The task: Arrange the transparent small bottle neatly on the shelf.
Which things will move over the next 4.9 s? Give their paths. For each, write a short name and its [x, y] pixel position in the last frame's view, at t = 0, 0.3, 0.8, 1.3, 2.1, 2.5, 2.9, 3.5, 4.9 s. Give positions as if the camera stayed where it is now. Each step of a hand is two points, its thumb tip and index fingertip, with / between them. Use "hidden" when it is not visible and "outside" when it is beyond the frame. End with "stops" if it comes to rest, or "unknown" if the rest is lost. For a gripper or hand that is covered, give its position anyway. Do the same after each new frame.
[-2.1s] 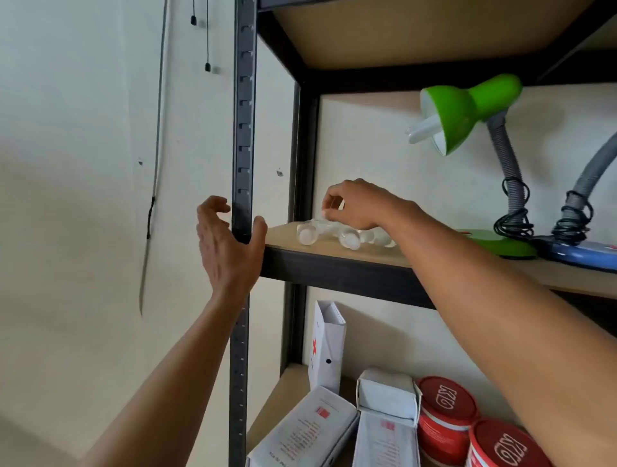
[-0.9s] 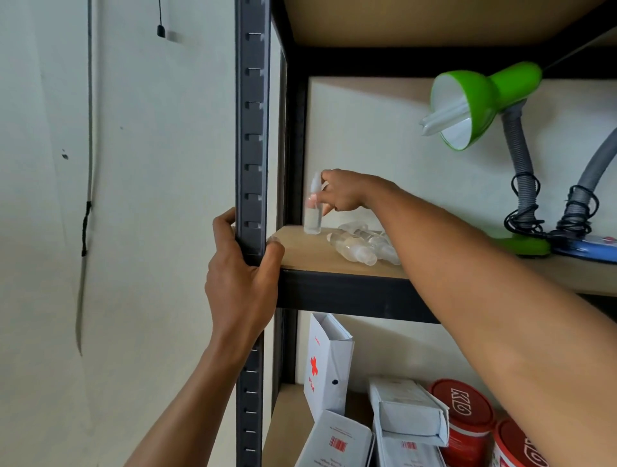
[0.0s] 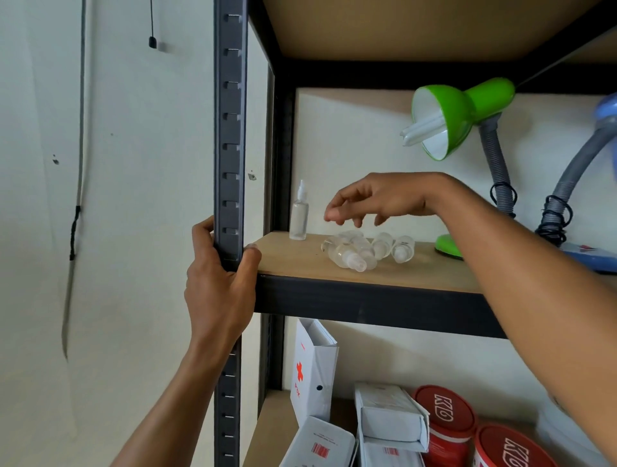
small clear spray bottle: [335, 249] [331, 250] [321, 214] [333, 212] [337, 222] stops
small clear spray bottle: [348, 238] [348, 238] [348, 238] [348, 238] [300, 231] [307, 219] stops
right hand: [328, 217]/[326, 223] [327, 266]/[314, 244] [312, 197]/[316, 185] [331, 196]/[334, 198] [306, 240]/[289, 228] [294, 195]/[299, 190] [302, 192]/[313, 199] [341, 234]/[372, 229] [361, 262]/[378, 247]

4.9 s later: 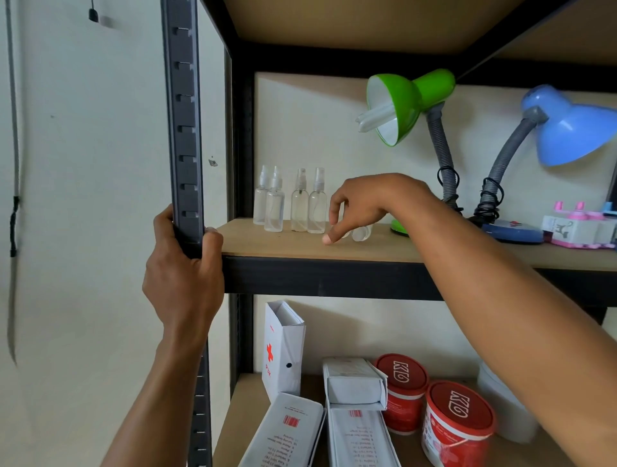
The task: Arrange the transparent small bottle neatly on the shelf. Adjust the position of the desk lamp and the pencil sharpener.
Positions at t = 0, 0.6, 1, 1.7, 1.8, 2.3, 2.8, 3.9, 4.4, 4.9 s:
small clear spray bottle: [361, 232] [361, 232] [361, 232] [364, 212] [364, 211] [365, 204] stops
green desk lamp: [440, 143] [440, 143] [440, 143] [440, 143] [440, 143] [440, 143] [443, 145] [427, 141] [435, 141] [423, 149]
left hand: [206, 229]/[184, 211] [206, 233]/[182, 213] [206, 233]/[181, 213] [313, 242]/[306, 247] [310, 242]/[304, 249] [330, 241]/[320, 250] [467, 228]/[435, 200] [436, 232]/[415, 219] [436, 232]/[420, 217] [430, 226]/[419, 209]
right hand: [322, 242]/[337, 227] [352, 171]/[346, 182] [351, 167]/[348, 169] [360, 198]/[364, 195] [359, 198]/[364, 199] [395, 190]/[392, 203] [528, 234]/[521, 248] [519, 236]/[517, 254] [496, 233]/[489, 255] [504, 236]/[491, 257]

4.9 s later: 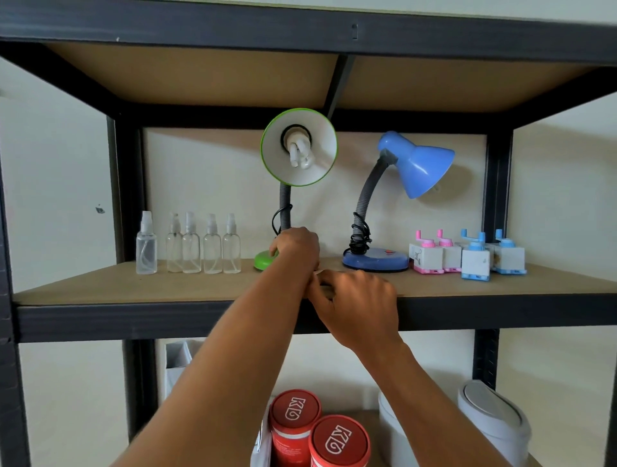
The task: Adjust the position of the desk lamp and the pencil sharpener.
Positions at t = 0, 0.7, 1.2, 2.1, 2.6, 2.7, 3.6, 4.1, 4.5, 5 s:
blue desk lamp: [370, 187] [370, 187] [366, 187] [358, 185] [356, 196] [354, 198] [365, 200] stops
pink pencil sharpener: [427, 257] [427, 257] [427, 257] [427, 257] [427, 257] [427, 257] [438, 251] [449, 248] [456, 250] [477, 254]
left hand: [305, 260]/[299, 243] [399, 263]/[382, 245] [398, 265]/[385, 262] [381, 263]/[372, 261] [356, 267]/[366, 253] [353, 268]/[364, 254] [434, 254]/[423, 238] [441, 250]/[409, 237] [426, 261]/[401, 243] [437, 261]/[411, 216]
right hand: [313, 270]/[325, 289] [416, 264]/[426, 285] [425, 271]/[429, 288] [416, 272]/[417, 286] [420, 270]/[425, 292] [421, 270]/[427, 294] [469, 270]/[466, 283] [474, 269]/[469, 285] stops

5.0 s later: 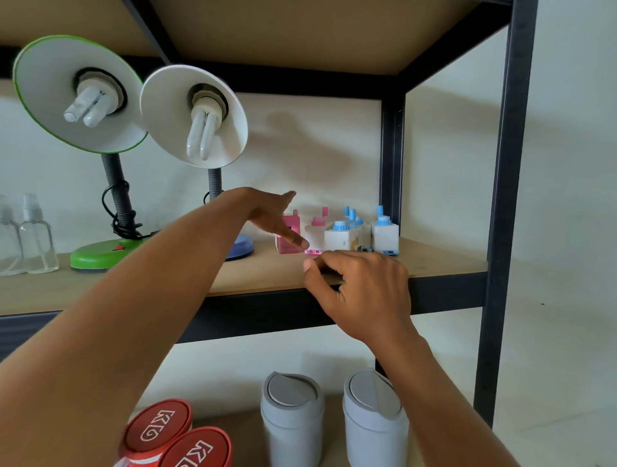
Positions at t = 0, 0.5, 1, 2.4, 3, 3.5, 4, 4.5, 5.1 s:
pink pencil sharpener: [315, 235] [324, 228] [316, 229] [333, 218] [333, 218] [333, 218] [333, 218] [333, 218] hidden
blue pencil sharpener: [340, 238] [340, 238] [340, 238] [348, 235] [323, 241] [330, 243] stops
blue pencil sharpener: [361, 234] [361, 234] [361, 234] [361, 234] [361, 234] [355, 235] [350, 229] stops
left hand: [308, 244]/[295, 193] [320, 252]/[331, 210] [325, 227]/[317, 206] [343, 257]/[360, 209] [339, 230]/[331, 213] [371, 244]/[361, 215] [357, 232]/[352, 203] [354, 221]/[345, 217] [391, 248]/[383, 202]
right hand: [310, 257]/[317, 272] [322, 263]/[324, 273] [323, 264]/[324, 273] [362, 267]/[359, 270] [361, 267]/[357, 271] [376, 266]/[368, 270] [375, 267]/[368, 269] [376, 268]/[367, 269] [396, 270]/[387, 269]

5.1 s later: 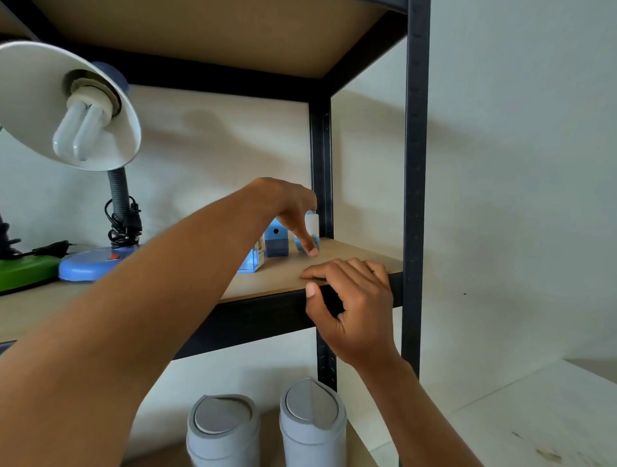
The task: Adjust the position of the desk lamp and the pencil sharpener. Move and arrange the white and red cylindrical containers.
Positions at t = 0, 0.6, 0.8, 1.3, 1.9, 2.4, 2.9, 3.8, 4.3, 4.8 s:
white swing-lid mini bin: [313, 427] [313, 427] [313, 427] [313, 427] [313, 427] [314, 431] [314, 415] stops
left hand: [318, 253]/[313, 206] [323, 228]/[310, 208] [322, 231]/[314, 202] [362, 219]/[357, 192] outside outside outside outside outside outside
right hand: [314, 277]/[308, 276] [315, 281]/[310, 274] [315, 281]/[309, 274] [312, 284]/[309, 278] [292, 451]/[334, 382] outside/[349, 405] [289, 458]/[332, 412] outside/[269, 418] outside/[268, 440] outside/[260, 433]

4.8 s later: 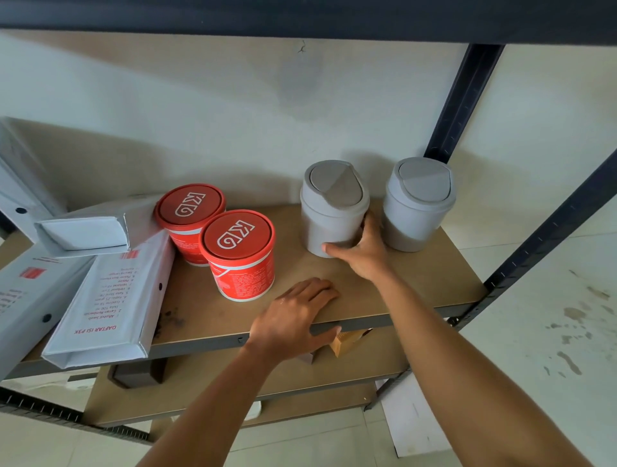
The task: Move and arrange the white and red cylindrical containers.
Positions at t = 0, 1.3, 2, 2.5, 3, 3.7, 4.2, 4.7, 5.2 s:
red KIG paint tub: [239, 255] [248, 253] [267, 249] [268, 238] [274, 227] [278, 222] stops
red KIG paint tub: [190, 221] [190, 221] [190, 221] [190, 221] [190, 221] [193, 220] [201, 226] [214, 221] [212, 220]
left hand: [339, 326]/[337, 292] [275, 279]/[213, 250] [275, 291]/[249, 240] [280, 280]/[239, 244] [295, 259]/[249, 231] [240, 237]/[208, 213] [223, 220]/[183, 200] [219, 231]/[216, 177] [219, 224]/[223, 180]
right hand: [323, 248]/[356, 213] [296, 303]/[312, 284] [296, 304]/[312, 284] [297, 304]/[311, 284] [297, 303]/[312, 285] [298, 304]/[312, 285] [272, 305]/[289, 287] stops

